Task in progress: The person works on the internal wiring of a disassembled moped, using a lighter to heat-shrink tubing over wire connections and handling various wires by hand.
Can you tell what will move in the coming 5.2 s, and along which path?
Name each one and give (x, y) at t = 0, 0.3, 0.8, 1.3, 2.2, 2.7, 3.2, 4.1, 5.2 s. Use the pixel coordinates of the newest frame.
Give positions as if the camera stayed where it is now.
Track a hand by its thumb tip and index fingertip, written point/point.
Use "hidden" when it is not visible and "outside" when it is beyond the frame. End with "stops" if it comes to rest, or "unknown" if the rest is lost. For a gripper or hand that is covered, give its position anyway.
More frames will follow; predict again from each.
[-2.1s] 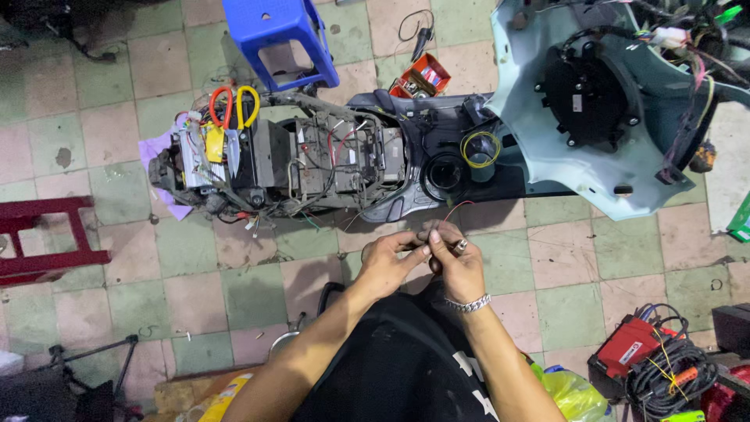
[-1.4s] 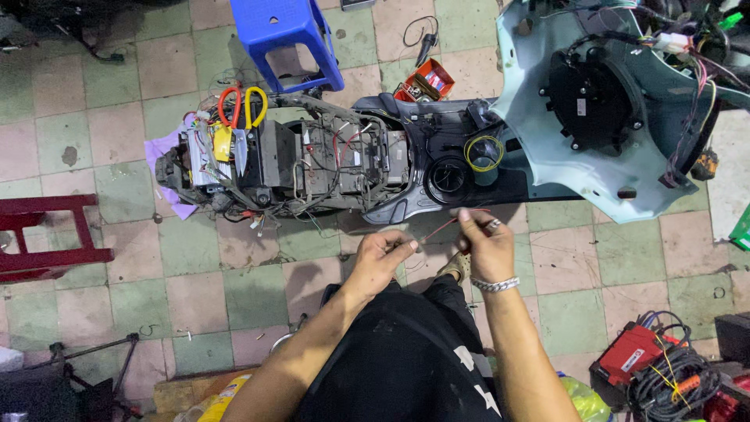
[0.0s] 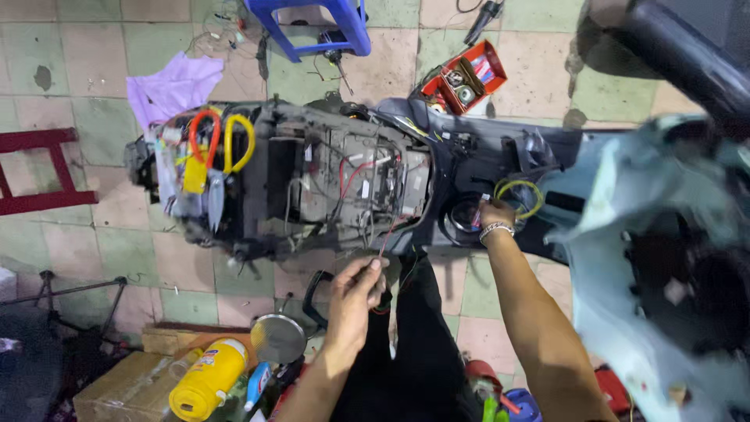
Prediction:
thin red, green and white wire bundle: (383, 249) (394, 197) (408, 184) (454, 165) (475, 152) (458, 170) (488, 247) (613, 338) outside
dark red lighter: (478, 216) (467, 215) (441, 214) (457, 196) (472, 164) (473, 177) (510, 263) (630, 367) outside
short black heat-shrink tube: hidden hidden hidden hidden hidden hidden hidden (428, 358) outside
left hand: (377, 265)/(386, 265) (387, 217)/(395, 217) (402, 194)/(409, 198) (443, 173)/(443, 179) (435, 126)/(437, 124) (441, 130)/(441, 129) (459, 127)/(459, 131) (436, 357)/(437, 354) outside
right hand: (481, 197)/(486, 197) (477, 174)/(482, 171) (424, 202)/(417, 204) (450, 173)/(446, 175) (461, 152)/(460, 155) (463, 165)/(465, 171) (498, 245)/(501, 247) (659, 340)/(651, 336) outside

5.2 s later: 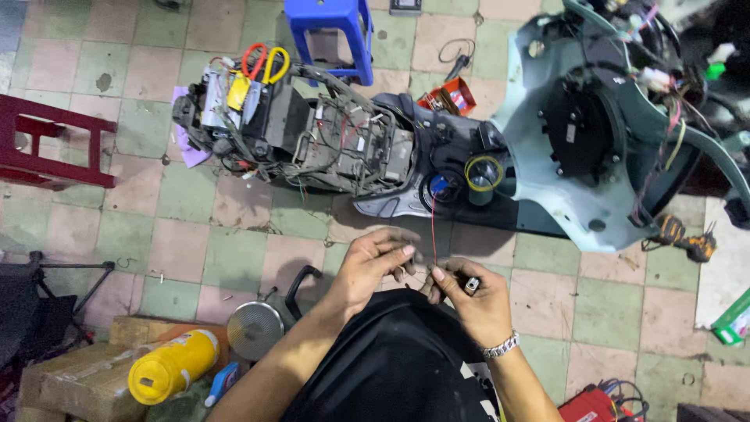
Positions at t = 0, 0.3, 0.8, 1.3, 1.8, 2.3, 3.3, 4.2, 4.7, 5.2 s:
thin red, green and white wire bundle: (434, 249) (405, 234) (463, 256) (421, 189) (411, 212) (408, 228) (407, 221) (403, 263) (443, 219) (407, 241)
dark red lighter: (471, 286) (452, 280) (503, 287) (450, 228) (449, 244) (449, 261) (447, 249) (482, 286) (491, 257) (456, 274)
short black heat-shrink tube: (417, 258) (390, 219) (348, 158) (403, 205) (368, 198) (372, 204) (383, 220) hidden hidden hidden
left hand: (407, 252)/(416, 238) (400, 246)/(415, 247) (341, 159)/(349, 159) (392, 203)/(399, 209) (363, 203)/(373, 194) (336, 176)/(346, 172) (369, 208)/(370, 181) (294, 175)/(302, 166) (289, 177)/(301, 169) (306, 182)/(307, 175)
right hand: (435, 274)/(432, 271) (420, 268)/(421, 262) (468, 278)/(466, 278) (413, 219)/(411, 214) (412, 239)/(410, 237) (407, 257)/(404, 256) (406, 242)/(406, 240) (437, 288)/(441, 289) (456, 240)/(462, 232) (423, 261)/(425, 251)

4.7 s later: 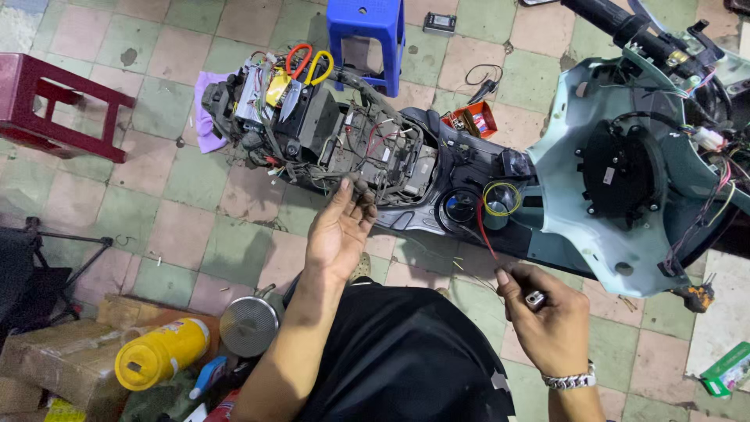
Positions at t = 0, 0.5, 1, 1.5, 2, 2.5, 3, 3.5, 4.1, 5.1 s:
thin red, green and white wire bundle: (492, 254) (454, 270) (451, 262) (441, 262) (427, 265) (427, 261) (438, 253) (439, 251) (438, 246) (434, 248)
dark red lighter: (534, 300) (501, 313) (498, 306) (494, 308) (492, 318) (501, 317) (505, 297) (497, 292) (502, 286) (501, 284)
short black heat-shrink tube: hidden hidden hidden hidden hidden hidden (410, 220) (431, 236) (454, 268) hidden
left hand: (342, 187)/(354, 180) (360, 195)/(362, 188) (343, 199)/(349, 179) (377, 204)/(385, 196) (394, 206)/(408, 204) (392, 207)/(405, 208) (397, 209)/(405, 206) (420, 230)/(426, 219) (445, 258)/(452, 253) (447, 269)/(455, 262)
right hand: (501, 277)/(505, 269) (467, 294)/(470, 284) (476, 292)/(478, 276) (476, 297)/(467, 274) (483, 312)/(462, 283) (472, 305)/(464, 287) (467, 287)/(466, 282) (457, 286)/(455, 288) (462, 280)/(461, 289) (462, 279)/(471, 252)

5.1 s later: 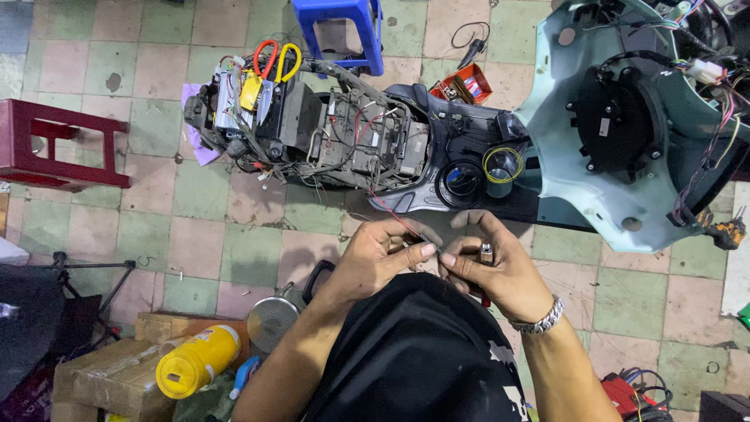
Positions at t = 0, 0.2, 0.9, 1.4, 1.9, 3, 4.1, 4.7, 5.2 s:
thin red, green and white wire bundle: (412, 231) (414, 231) (414, 225) (417, 225) (415, 231) (540, 277) outside (593, 290) (539, 248)
dark red lighter: (486, 256) (486, 253) (475, 263) (473, 256) (465, 257) (622, 315) outside (672, 287) hidden
short black heat-shrink tube: hidden hidden (428, 251) (425, 248) (422, 244) hidden hidden (620, 294) hidden
left hand: (428, 250)/(437, 242) (432, 252)/(441, 247) (423, 241)/(423, 241) (428, 250)/(432, 246) (416, 231)/(423, 231) (571, 298)/(563, 293) outside (413, 261)/(416, 260) (342, 201)/(339, 200)
right hand: (446, 258)/(452, 228) (445, 261)/(449, 229) (437, 260)/(436, 267) (436, 258)/(431, 226) (428, 253)/(425, 258) (584, 319)/(576, 314) outside (641, 294)/(635, 285) unknown

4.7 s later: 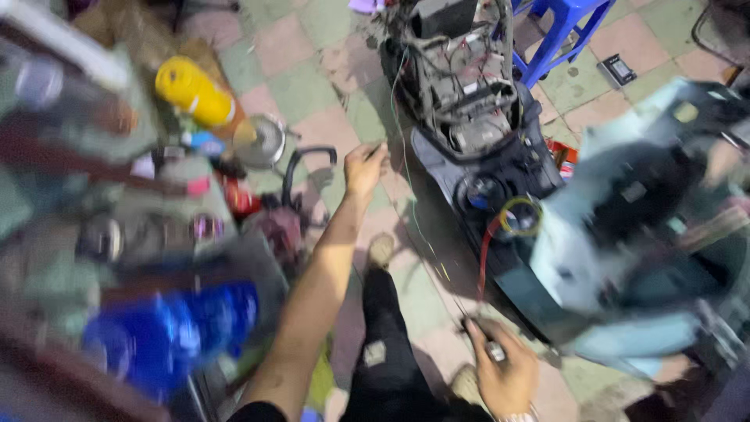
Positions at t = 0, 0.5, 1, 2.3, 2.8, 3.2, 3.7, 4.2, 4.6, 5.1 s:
thin red, green and white wire bundle: (451, 293) (451, 273) hidden outside outside (294, 396) (301, 326) (334, 164) (341, 124) (346, 64)
dark red lighter: (495, 352) hidden hidden outside outside outside (313, 275) hidden hidden hidden
short black heat-shrink tube: (462, 316) hidden hidden outside outside outside hidden hidden hidden hidden
left hand: (385, 150)/(387, 155) (403, 75)/(402, 75) (386, 81)/(376, 65) outside outside outside outside (322, 308)/(316, 303) (308, 238)/(305, 232) (297, 128)/(292, 127)

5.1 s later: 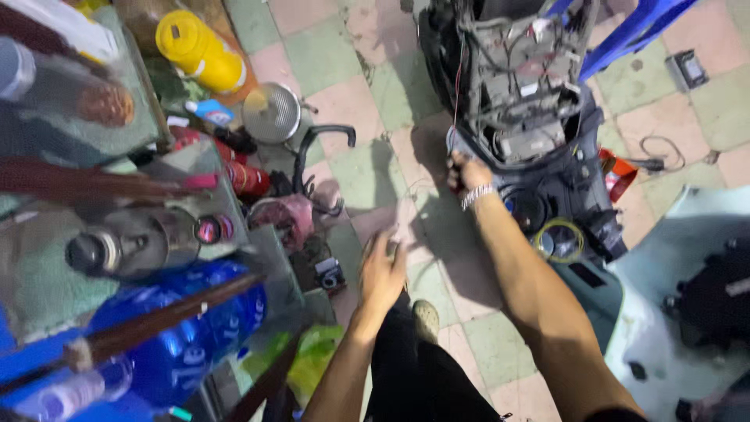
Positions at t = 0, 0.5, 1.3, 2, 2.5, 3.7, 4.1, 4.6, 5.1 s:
thin red, green and white wire bundle: (455, 129) (437, 99) (430, 101) (425, 95) (421, 95) (425, 70) stops
dark red lighter: hidden (443, 144) (437, 148) (432, 122) (429, 120) (419, 101) (419, 99) stops
left hand: (403, 247)/(391, 237) (420, 161)/(418, 167) (439, 69)/(440, 78) (410, 166)/(414, 175) (394, 159)/(397, 167) (394, 87)/(391, 87) (391, 90)/(388, 92) stops
right hand: (453, 153)/(453, 158) (431, 136)/(427, 140) (423, 142)/(423, 150) (418, 113)/(416, 120) (413, 110)/(413, 117) (422, 86)/(418, 106) (422, 82)/(416, 100) stops

